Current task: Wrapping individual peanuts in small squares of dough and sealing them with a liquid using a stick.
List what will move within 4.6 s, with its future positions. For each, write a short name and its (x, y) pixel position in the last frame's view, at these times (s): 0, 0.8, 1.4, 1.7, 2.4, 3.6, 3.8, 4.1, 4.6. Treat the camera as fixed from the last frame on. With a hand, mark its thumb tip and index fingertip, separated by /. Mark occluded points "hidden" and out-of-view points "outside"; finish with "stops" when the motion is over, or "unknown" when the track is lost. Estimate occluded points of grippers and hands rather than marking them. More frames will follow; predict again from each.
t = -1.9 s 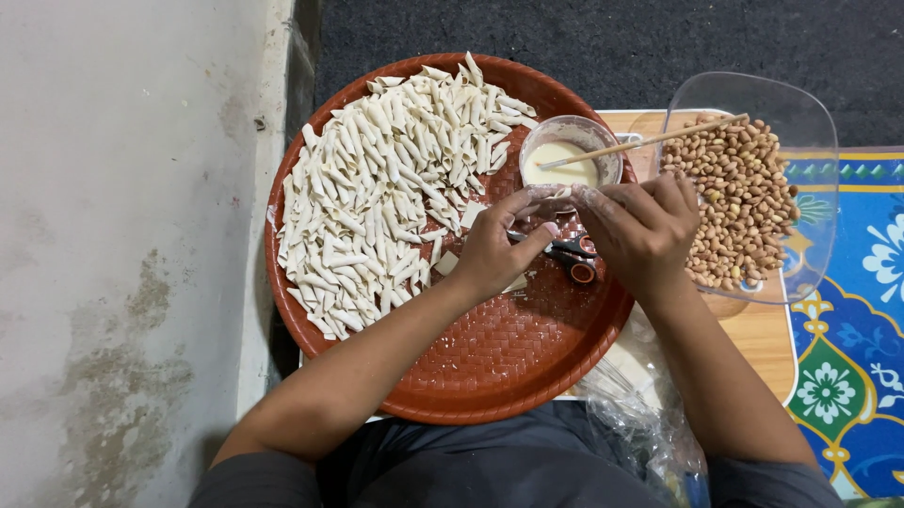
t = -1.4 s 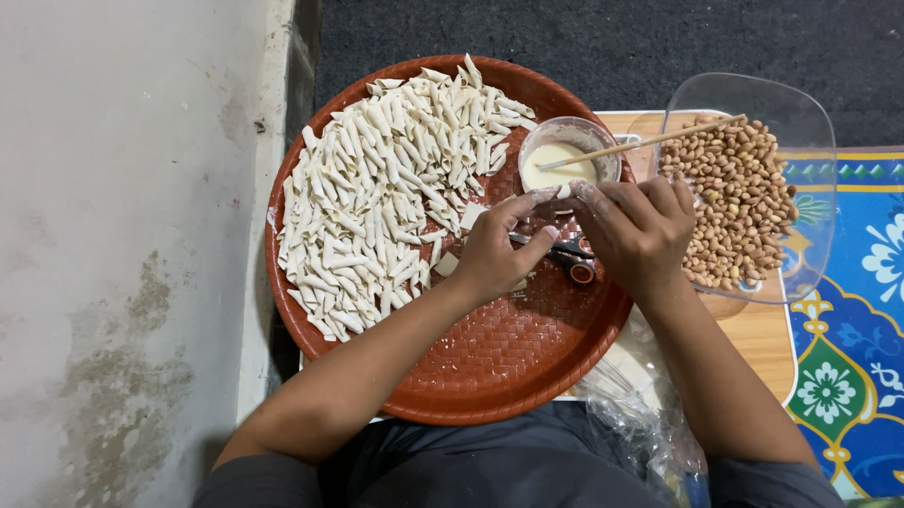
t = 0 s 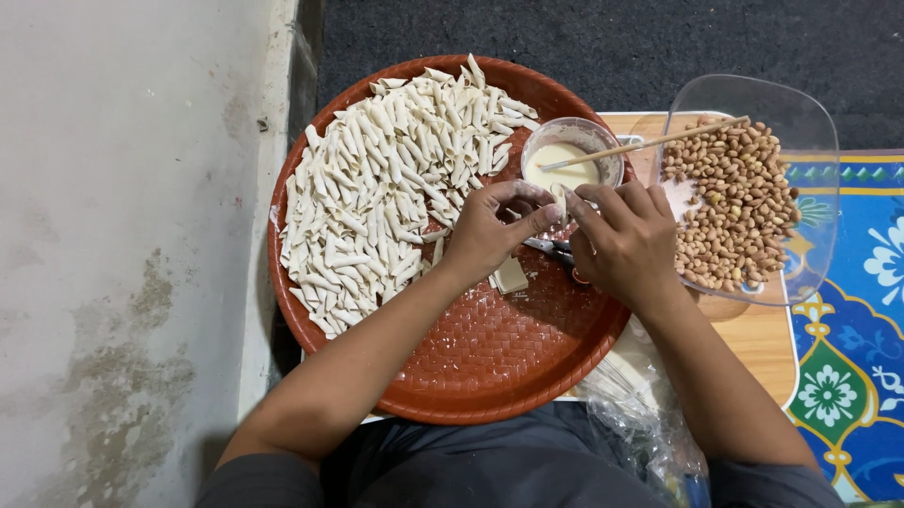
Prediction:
wooden-handled brush: (646, 143) (646, 143) (647, 142) (650, 145) (651, 179) (663, 228) (662, 226) (674, 232) (647, 229)
small dough square: hidden (511, 208) (511, 208) (511, 208) (503, 190) (536, 165) stops
left hand: (559, 210)/(551, 206) (502, 102)/(486, 98) (488, 71)/(482, 64) (498, 189)/(498, 182) (502, 206)/(497, 189) (527, 181)/(522, 169) stops
right hand: (594, 215)/(571, 198) (638, 174)/(681, 126) (623, 183)/(653, 124) (610, 160)/(637, 144) (627, 173)/(628, 170) (634, 196)/(657, 216) (637, 198)/(660, 216) (650, 201)/(677, 222) (616, 203)/(645, 219)

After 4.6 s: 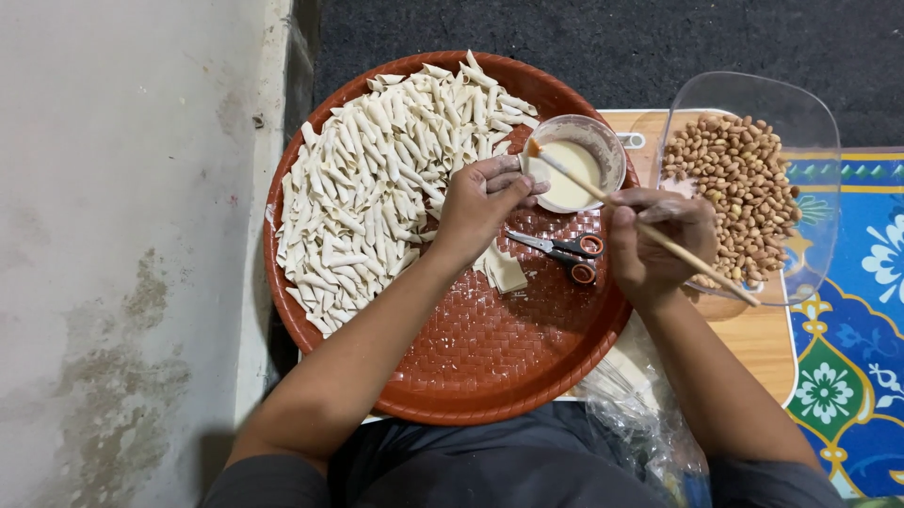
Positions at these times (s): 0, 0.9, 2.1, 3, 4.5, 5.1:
wooden-handled brush: (644, 226) (659, 242) (665, 248) (642, 137) stops
small dough square: (535, 167) (528, 160) (528, 159) (520, 164) (547, 183) (555, 187)
left hand: (527, 180)/(521, 166) (521, 177)/(512, 163) (521, 178)/(512, 162) (514, 182)/(513, 168) (539, 202)/(528, 184) (545, 206)/(535, 186)
right hand: (613, 199)/(642, 215) (625, 211)/(661, 224) (635, 219)/(679, 229) (668, 169)/(669, 144) (570, 211)/(578, 206) (575, 200)/(580, 201)

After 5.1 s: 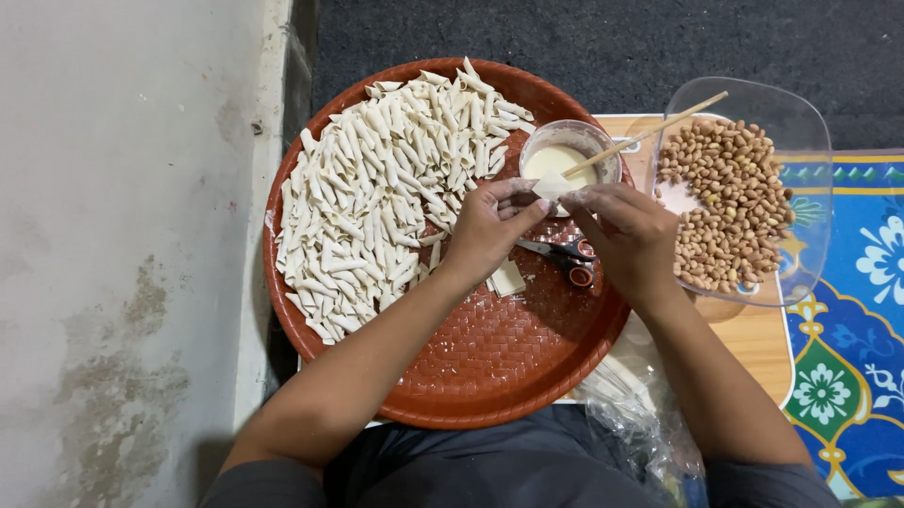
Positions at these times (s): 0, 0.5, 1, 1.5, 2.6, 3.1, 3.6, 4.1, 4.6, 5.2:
left hand: (543, 207)/(533, 187) (546, 205)/(539, 191) (548, 206)/(537, 191) (551, 205)/(539, 189) (550, 203)/(547, 195) (544, 209)/(545, 199) (546, 209)/(549, 197) (542, 210)/(547, 200) (547, 212)/(554, 207) (554, 215)/(551, 215)

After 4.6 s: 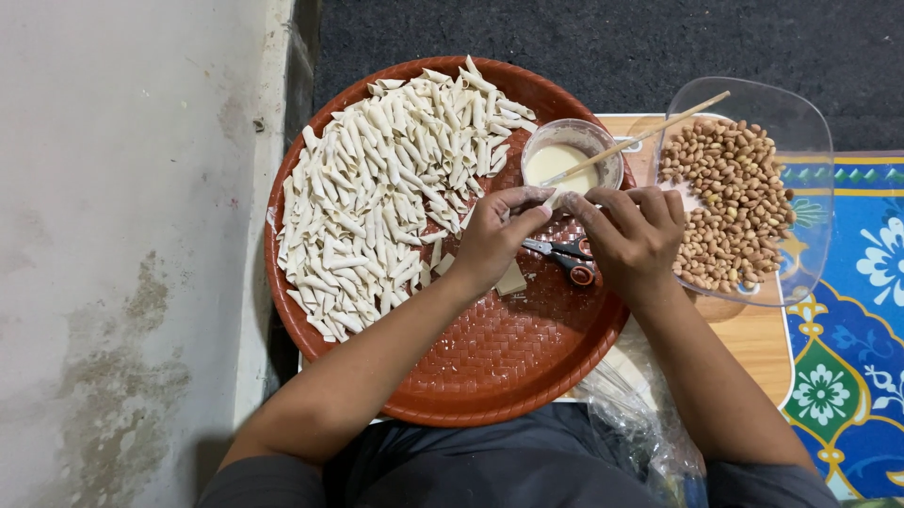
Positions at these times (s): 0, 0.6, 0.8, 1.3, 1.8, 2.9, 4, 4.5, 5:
wooden-handled brush: (638, 138) (638, 138) (638, 138) (638, 138) (638, 138) (638, 138) (633, 131) (654, 120) (649, 166)
small dough square: hidden hidden hidden (470, 217) (470, 217) (470, 217) hidden hidden (504, 195)
left hand: (549, 211)/(556, 206) (556, 214)/(553, 214) (554, 217)/(554, 215) (561, 219)/(556, 213) (556, 213)/(554, 206) (451, 94)/(445, 90) (470, 228)/(482, 209) (474, 258)/(480, 230) (498, 189)/(494, 179)
right hand: (582, 195)/(577, 199) (579, 194)/(582, 201) (578, 198)/(580, 200) (576, 195)/(582, 194) (572, 200)/(576, 194) (606, 179)/(635, 129) (582, 174)/(600, 146) (599, 168)/(608, 140) (602, 173)/(619, 160)

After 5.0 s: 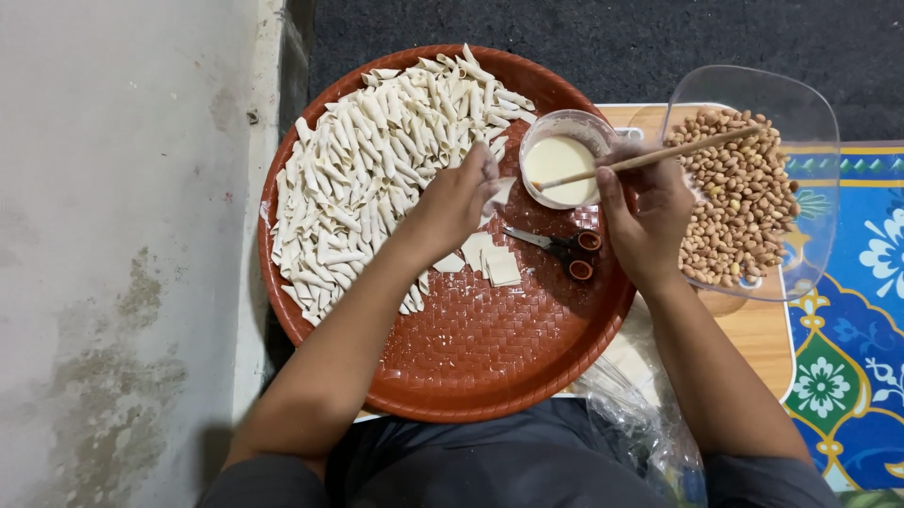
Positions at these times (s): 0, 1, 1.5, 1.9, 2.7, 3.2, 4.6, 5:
wooden-handled brush: (647, 158) (648, 226) (659, 232) (661, 231) (668, 228) (647, 135) (630, 124) (630, 124)
small dough square: (501, 189) (525, 163) (524, 160) (523, 160) (521, 155) (521, 165) (530, 170) (531, 171)
left hand: (495, 183)/(492, 173) (517, 175)/(511, 174) (513, 171)/(509, 170) (513, 168)/(509, 168) (509, 165)/(507, 163) (508, 170)/(501, 163) (518, 186)/(516, 173) (518, 187)/(516, 175)
right hand: (600, 166)/(617, 152) (597, 195)/(628, 204) (615, 195)/(639, 206) (622, 195)/(645, 203) (627, 186)/(655, 192) (635, 154)/(690, 104) (699, 183)/(705, 179) (699, 166)/(698, 171)

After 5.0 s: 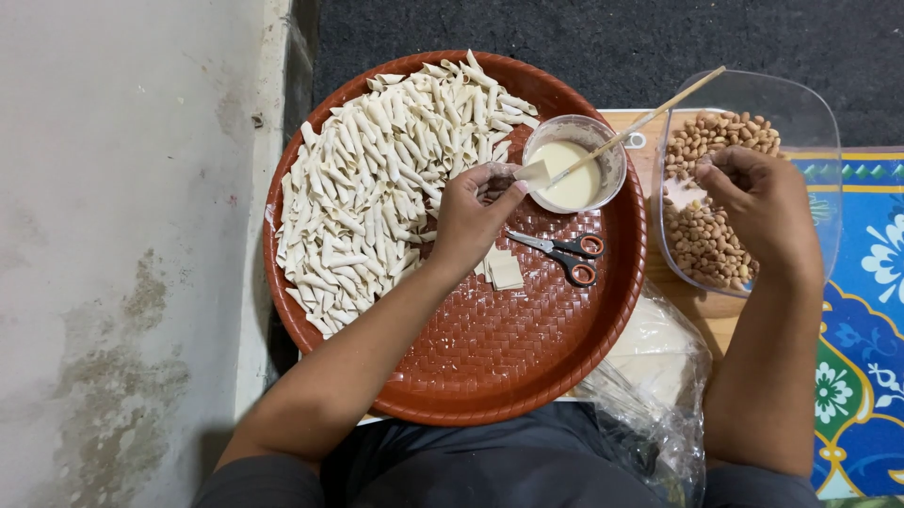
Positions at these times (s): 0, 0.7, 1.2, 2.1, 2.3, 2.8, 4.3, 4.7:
small dough square: (533, 175) (536, 177) (539, 180) (555, 187) (554, 188) (556, 189) (547, 196) (548, 197)
left hand: (520, 191)/(518, 178) (524, 193)/(522, 184) (525, 193)/(525, 181) (543, 205)/(534, 189) (541, 208)/(535, 191) (542, 206)/(539, 195) (545, 198)/(547, 206) (543, 200)/(548, 207)
right hand: (701, 170)/(699, 174) (703, 211)/(696, 192) (702, 191)/(703, 180) (570, 196)/(573, 196) (577, 195)/(578, 197) (577, 198)/(578, 206) (576, 204)/(573, 207) (576, 201)/(571, 201)

